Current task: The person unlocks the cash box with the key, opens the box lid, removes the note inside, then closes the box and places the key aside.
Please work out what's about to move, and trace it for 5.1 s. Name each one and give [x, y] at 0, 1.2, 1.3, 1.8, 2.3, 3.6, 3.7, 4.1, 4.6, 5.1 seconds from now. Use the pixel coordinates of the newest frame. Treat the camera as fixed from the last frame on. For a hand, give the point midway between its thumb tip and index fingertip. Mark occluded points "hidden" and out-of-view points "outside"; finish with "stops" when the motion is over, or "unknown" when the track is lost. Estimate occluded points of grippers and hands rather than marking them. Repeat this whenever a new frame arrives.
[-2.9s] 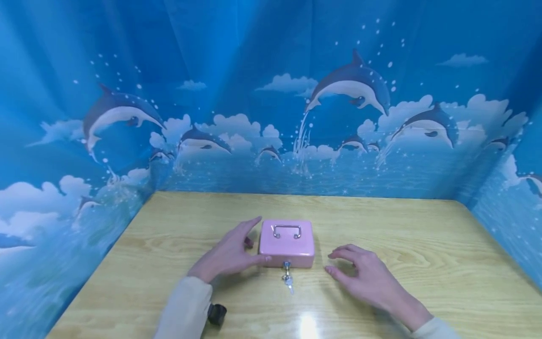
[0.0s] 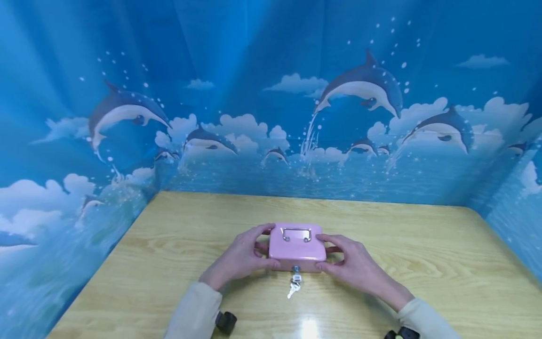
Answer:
pink metal cash box: [297, 248] [302, 247] [303, 247] [302, 245] [302, 244] [302, 238] stops
left hand: [277, 244] [282, 244] [281, 242] [280, 233] [280, 220] [283, 217] [283, 217] [282, 215] [276, 222] [277, 243]
right hand: [316, 252] [323, 247] [324, 245] [325, 231] [327, 224] [322, 216] [322, 216] [323, 215] [332, 215] [313, 239]

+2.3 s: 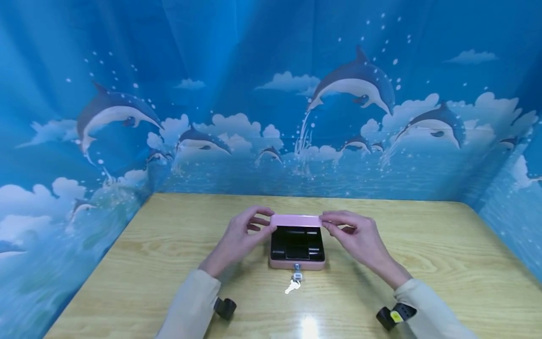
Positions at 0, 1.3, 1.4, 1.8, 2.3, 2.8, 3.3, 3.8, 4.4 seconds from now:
left hand: [275, 220] [277, 217] [277, 216] [277, 215] [271, 222] [273, 243] stops
right hand: [322, 223] [317, 215] [317, 214] [317, 213] [326, 213] [308, 238] [296, 246] stops

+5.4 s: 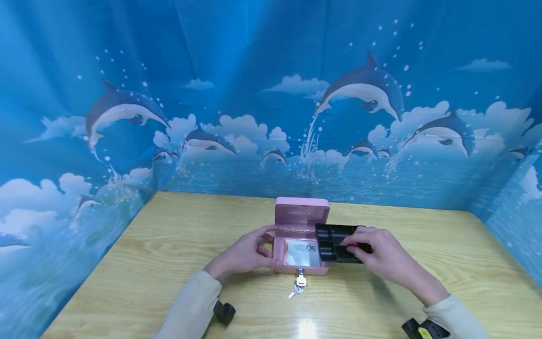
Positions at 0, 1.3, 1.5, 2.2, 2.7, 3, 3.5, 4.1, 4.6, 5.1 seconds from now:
black plastic coin tray: [343, 244] [370, 227] [370, 224] [379, 217] stops
right hand: [345, 248] [372, 230] [372, 227] [381, 220] [381, 218] [382, 215] [363, 223] [331, 239] [314, 249] [306, 249]

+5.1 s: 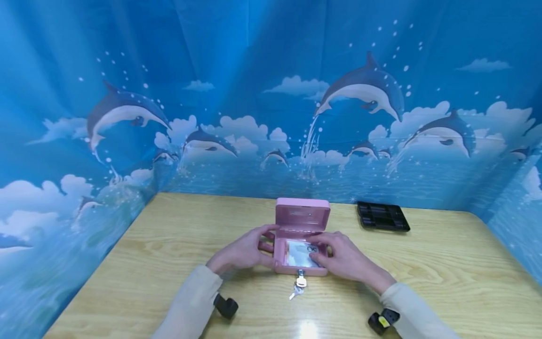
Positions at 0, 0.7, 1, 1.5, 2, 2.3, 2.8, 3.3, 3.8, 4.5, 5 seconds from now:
green 50 banknote: [304, 254] [308, 254] [308, 254] [309, 251] [325, 242] [340, 242] [351, 248] [346, 251] [344, 251] [345, 253] [346, 248]
right hand: [307, 249] [309, 248] [309, 251] [316, 246] [334, 233] [348, 233] [358, 238] [350, 241] [348, 242] [347, 244] [343, 240]

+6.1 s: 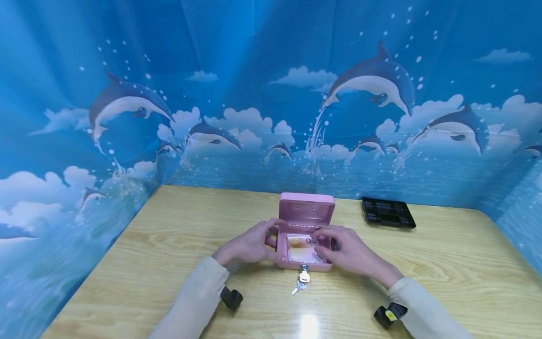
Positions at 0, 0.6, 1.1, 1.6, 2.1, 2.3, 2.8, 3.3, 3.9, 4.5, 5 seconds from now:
orange-pink 20 banknote: [304, 248] [305, 248] [307, 249] [308, 248] [307, 250] [306, 250] [311, 244] [316, 242] [327, 240] [339, 241] [349, 243]
right hand: [311, 244] [307, 244] [309, 243] [310, 245] [310, 246] [311, 244] [317, 236] [323, 232] [333, 230] [345, 232] [355, 233]

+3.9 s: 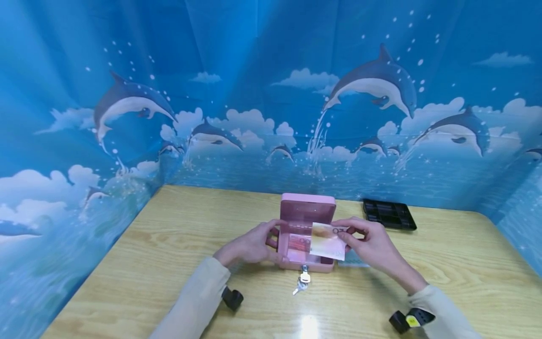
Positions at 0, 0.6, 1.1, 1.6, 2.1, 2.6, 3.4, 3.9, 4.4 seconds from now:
orange-pink 20 banknote: [328, 241] [340, 242] [350, 244] [361, 244] [371, 245] [381, 246] [388, 253] stops
right hand: [334, 231] [346, 233] [356, 234] [367, 233] [376, 233] [385, 235] [388, 243] [389, 247] [389, 249]

